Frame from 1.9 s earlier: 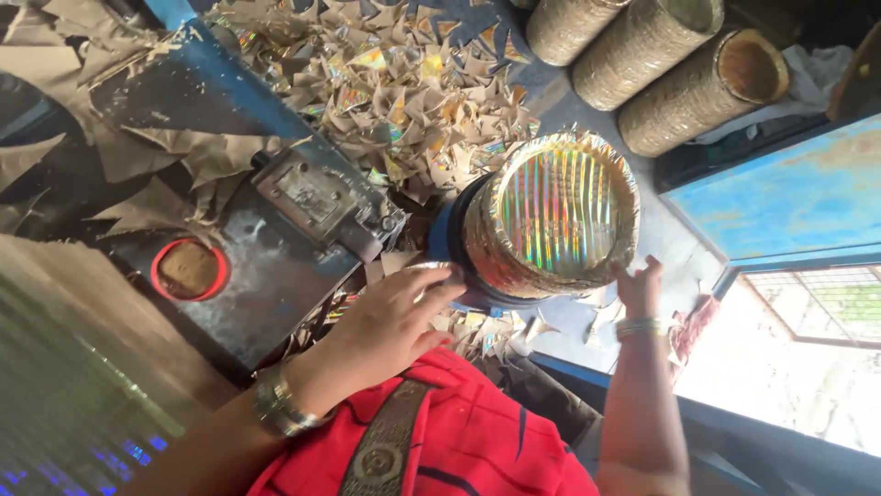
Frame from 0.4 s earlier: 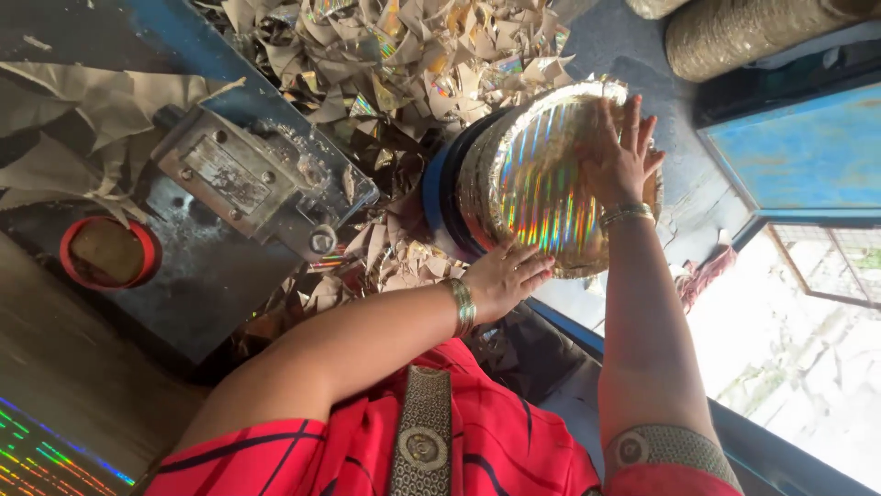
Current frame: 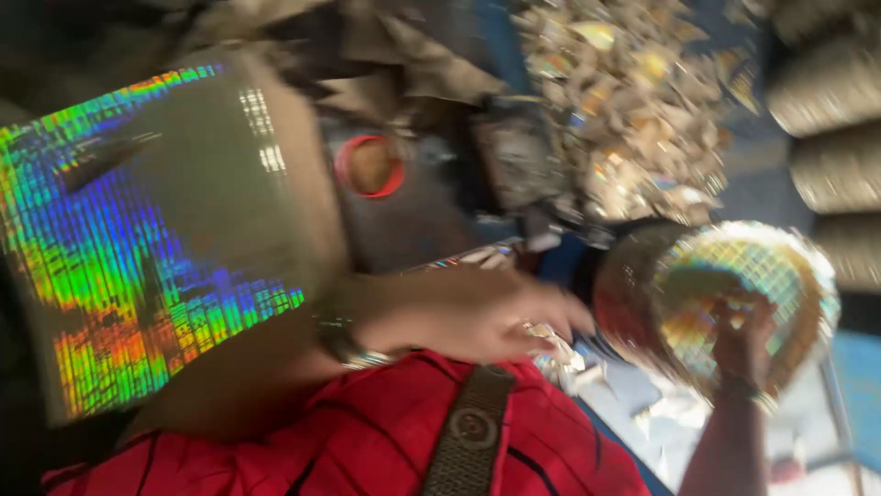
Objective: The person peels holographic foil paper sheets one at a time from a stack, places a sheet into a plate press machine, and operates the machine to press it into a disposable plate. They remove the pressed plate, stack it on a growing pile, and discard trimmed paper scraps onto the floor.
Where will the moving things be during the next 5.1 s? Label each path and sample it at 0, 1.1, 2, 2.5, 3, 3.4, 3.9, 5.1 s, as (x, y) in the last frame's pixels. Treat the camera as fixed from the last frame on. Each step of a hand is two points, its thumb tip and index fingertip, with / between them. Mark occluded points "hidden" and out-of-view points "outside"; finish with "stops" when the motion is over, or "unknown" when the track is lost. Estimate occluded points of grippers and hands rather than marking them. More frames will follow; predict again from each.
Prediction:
gold holographic paper plate: (743, 303) (743, 207) stops
holographic foil paper sheet: (158, 234) (158, 234) (158, 234) (158, 182) (165, 179) (182, 174) (170, 169) (156, 171)
trimmed paper scraps: (406, 69) (375, 13) outside stops
left hand: (542, 348)/(570, 326) (213, 210)/(181, 189) (128, 44)/(78, 5) (136, 56)/(99, 10) (116, 50)/(96, 53) (129, 52)/(112, 51) (136, 54)/(126, 56) (112, 46)/(88, 51)
right hand: (726, 311)/(761, 300) (294, 84)/(284, 33) (377, 160)/(379, 109) (238, 75)/(220, 25) (223, 64)/(210, 33) (245, 51)/(244, 32) (206, 63)/(189, 45) (211, 76)/(193, 60)

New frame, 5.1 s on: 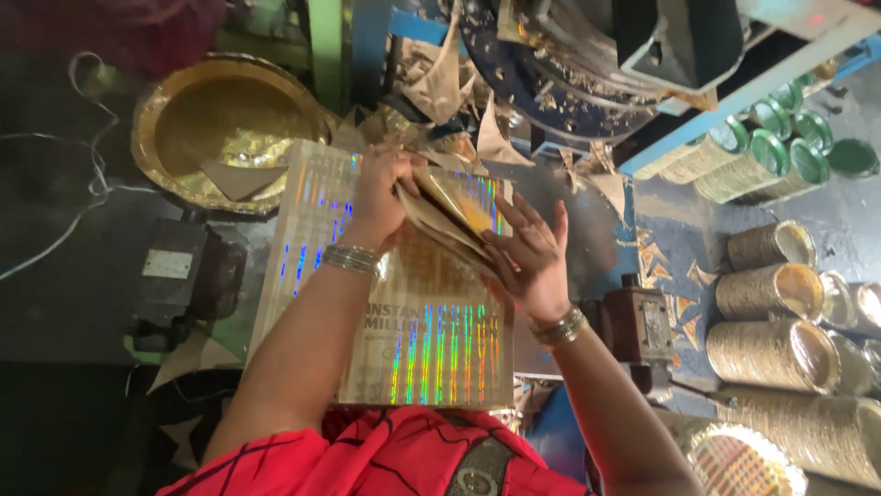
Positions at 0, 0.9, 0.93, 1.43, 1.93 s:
holographic foil paper sheet: (406, 282) (490, 317) (493, 316) (486, 324) (478, 328)
metal press control lever: (699, 393) (696, 406) (697, 403) (720, 350) (685, 322)
left hand: (413, 183)/(408, 185) (415, 188)/(424, 168) stops
right hand: (494, 247)/(492, 234) (726, 426)/(724, 412) (724, 422)/(722, 409) (715, 356)/(712, 341) (677, 306)/(676, 302)

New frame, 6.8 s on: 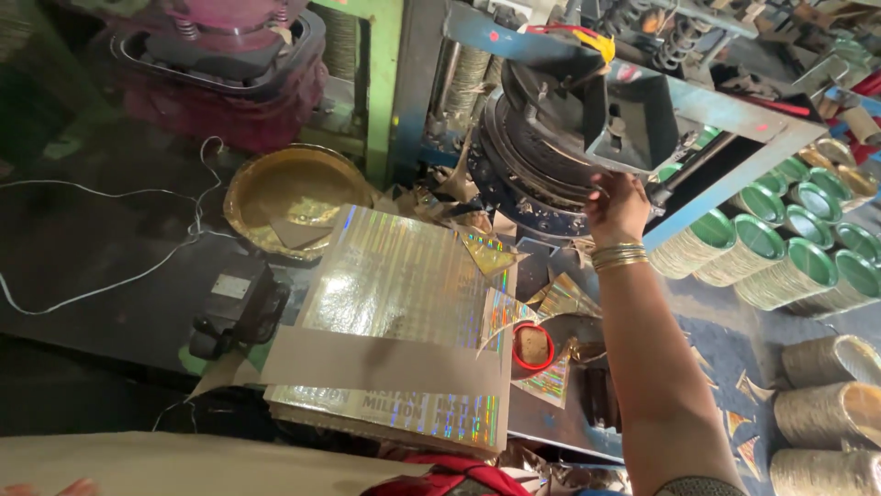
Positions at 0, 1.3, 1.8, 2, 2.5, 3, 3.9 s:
gold holographic paper plate: hidden (586, 280) (616, 328) stops
holographic foil paper sheet: hidden (294, 431) (397, 435) (451, 417) (488, 361) (556, 220) (541, 186)
metal press control lever: hidden hidden (727, 485) (727, 485) (727, 485) (697, 484) (663, 482)
right hand: (623, 171)/(619, 173) (542, 430)/(549, 385) outside/(522, 439) (574, 458)/(564, 425) (579, 387)/(572, 369) (678, 322)/(676, 288) (680, 493)/(677, 485)

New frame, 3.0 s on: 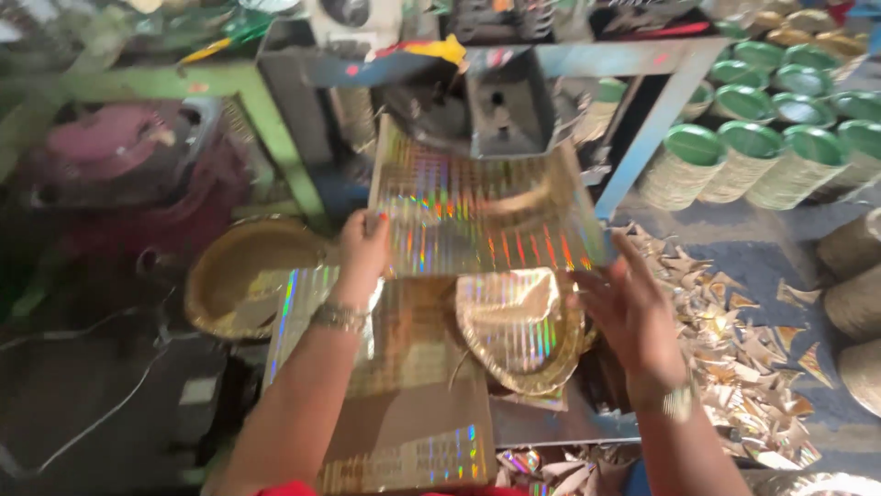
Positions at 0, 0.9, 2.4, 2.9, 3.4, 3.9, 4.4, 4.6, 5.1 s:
gold holographic paper plate: (520, 328) (520, 328) hidden outside outside outside stops
holographic foil paper sheet: (482, 207) (483, 175) hidden hidden hidden hidden hidden hidden hidden
brown cardboard strip: (399, 416) (399, 416) (399, 416) (399, 416) (399, 416) (399, 416) (266, 388) (299, 413) (350, 419)
metal press control lever: (690, 437) (684, 441) hidden (670, 459) stops
left hand: (386, 217)/(383, 218) (395, 137)/(387, 151) (616, 464)/(628, 439) (529, 375)/(529, 363) (330, 301)/(337, 288) (349, 297)/(349, 283) (347, 295)/(347, 280) (353, 297)/(353, 283) (353, 298)/(355, 284)
right hand: (612, 274)/(608, 240) (708, 448)/(705, 440) unknown

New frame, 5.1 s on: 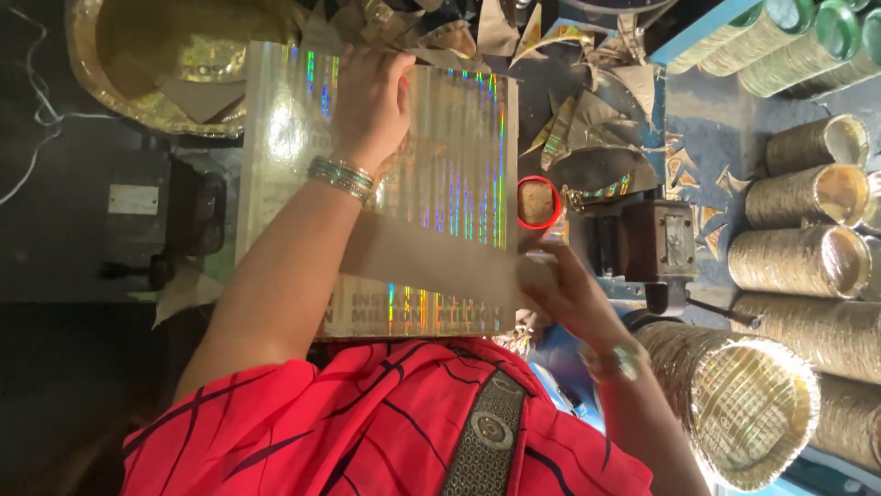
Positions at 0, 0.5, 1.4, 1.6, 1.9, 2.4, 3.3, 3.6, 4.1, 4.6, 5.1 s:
holographic foil paper sheet: (392, 196) (392, 196) (388, 204) (391, 195) (391, 196) (396, 197) (399, 191) (398, 195) (413, 192) (420, 199) (425, 201)
brown cardboard strip: (440, 266) (655, 374) stops
left hand: (402, 83)/(409, 59) (389, 89)/(398, 56) (379, 81)/(392, 46) (385, 81)/(391, 73) (379, 83)/(380, 80) (382, 77)/(381, 74) (388, 75)/(388, 77) (400, 76)/(394, 76) (404, 76)/(389, 82) (408, 76)/(394, 83) (403, 72)/(395, 75)
right hand: (532, 290)/(536, 253) (532, 250)/(549, 210) (470, 145)/(478, 114) (497, 124)/(496, 90) (496, 130)/(488, 103) (500, 118)/(496, 92) (500, 126)/(503, 109) (528, 153)/(531, 129) (533, 174)/(532, 153) (506, 131)/(523, 96) (533, 152)/(534, 125)

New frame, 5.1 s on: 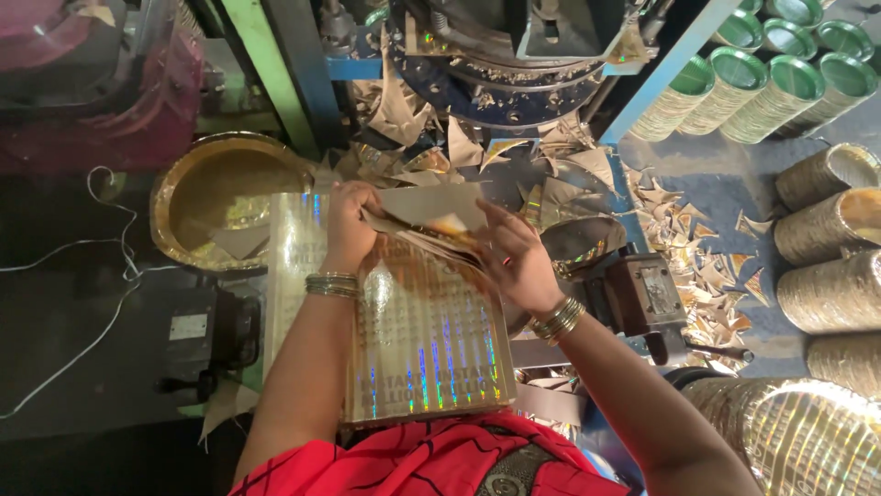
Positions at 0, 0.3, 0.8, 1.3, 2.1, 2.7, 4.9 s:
holographic foil paper sheet: (413, 303) (419, 302) (430, 296) (415, 304) (397, 312) (405, 310) hidden
metal press control lever: (719, 351) (719, 351) (719, 351) (713, 358) (704, 367) (685, 282) hidden
left hand: (381, 208)/(374, 212) (381, 207)/(373, 213) (379, 200)/(385, 186) (376, 208)/(370, 216) (334, 215)/(342, 200) (358, 206)/(354, 217) unknown
right hand: (481, 248)/(476, 228) (483, 222)/(488, 199) (480, 241)/(485, 189) (677, 298)/(676, 276) (750, 388)/(742, 381) (696, 274)/(686, 271) (478, 136)/(501, 88)

